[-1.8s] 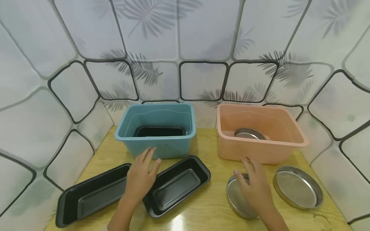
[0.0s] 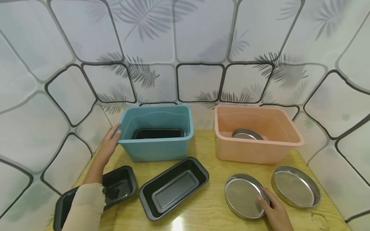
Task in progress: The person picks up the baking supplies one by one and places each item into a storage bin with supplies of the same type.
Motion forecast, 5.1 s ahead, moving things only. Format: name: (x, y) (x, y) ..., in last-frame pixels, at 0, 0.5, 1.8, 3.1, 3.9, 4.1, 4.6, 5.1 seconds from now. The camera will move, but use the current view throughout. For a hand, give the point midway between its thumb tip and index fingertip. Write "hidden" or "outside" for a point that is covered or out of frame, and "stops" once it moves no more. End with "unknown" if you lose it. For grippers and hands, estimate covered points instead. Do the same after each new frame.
round steel sieve pan: (246, 196) (246, 194) (280, 150) (259, 119) (251, 129) (250, 130) (250, 133) (249, 134)
right hand: (258, 190) (259, 189) (298, 152) (267, 113) (257, 122) (256, 124) (253, 127) (254, 129)

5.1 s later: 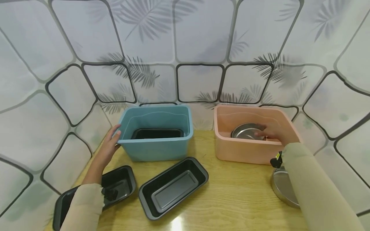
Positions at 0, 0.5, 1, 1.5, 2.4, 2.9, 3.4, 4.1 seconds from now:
right hand: (253, 130) (256, 121) (264, 114) (280, 124) (311, 161) (309, 176) unknown

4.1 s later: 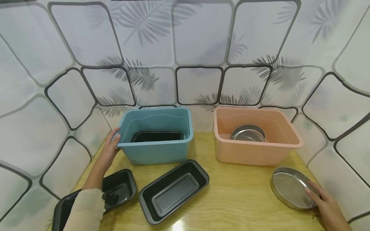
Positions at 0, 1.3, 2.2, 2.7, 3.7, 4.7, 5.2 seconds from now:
round steel sieve pan: (295, 189) (300, 181) (316, 165) (302, 147) (272, 125) (253, 126) (250, 129)
right hand: (307, 183) (320, 181) (337, 167) (321, 145) (286, 119) (261, 117) (258, 122)

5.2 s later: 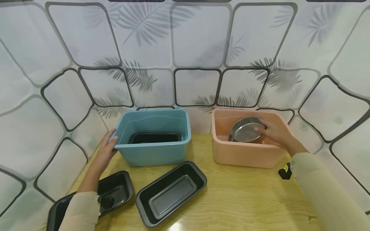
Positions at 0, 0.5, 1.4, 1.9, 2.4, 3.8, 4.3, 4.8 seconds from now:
right hand: (256, 123) (254, 127) (255, 120) (278, 122) (289, 132) (291, 136) stops

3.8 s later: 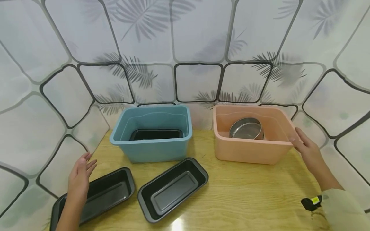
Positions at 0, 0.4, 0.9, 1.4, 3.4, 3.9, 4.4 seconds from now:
black rectangular loaf pan: (94, 200) (94, 200) (94, 200) (94, 200) hidden (94, 193) (91, 183)
left hand: (87, 155) (67, 174) (54, 188) (52, 195) unknown

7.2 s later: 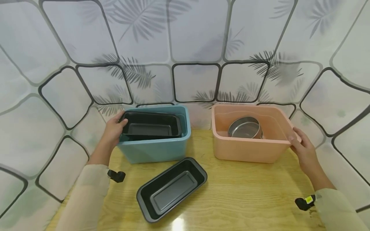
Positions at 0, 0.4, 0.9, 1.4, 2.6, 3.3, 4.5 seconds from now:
black rectangular loaf pan: (150, 125) (152, 126) (154, 127) (155, 129) (158, 135) stops
left hand: (125, 114) (130, 113) (133, 114) (137, 116) (135, 110) (135, 124) (135, 174)

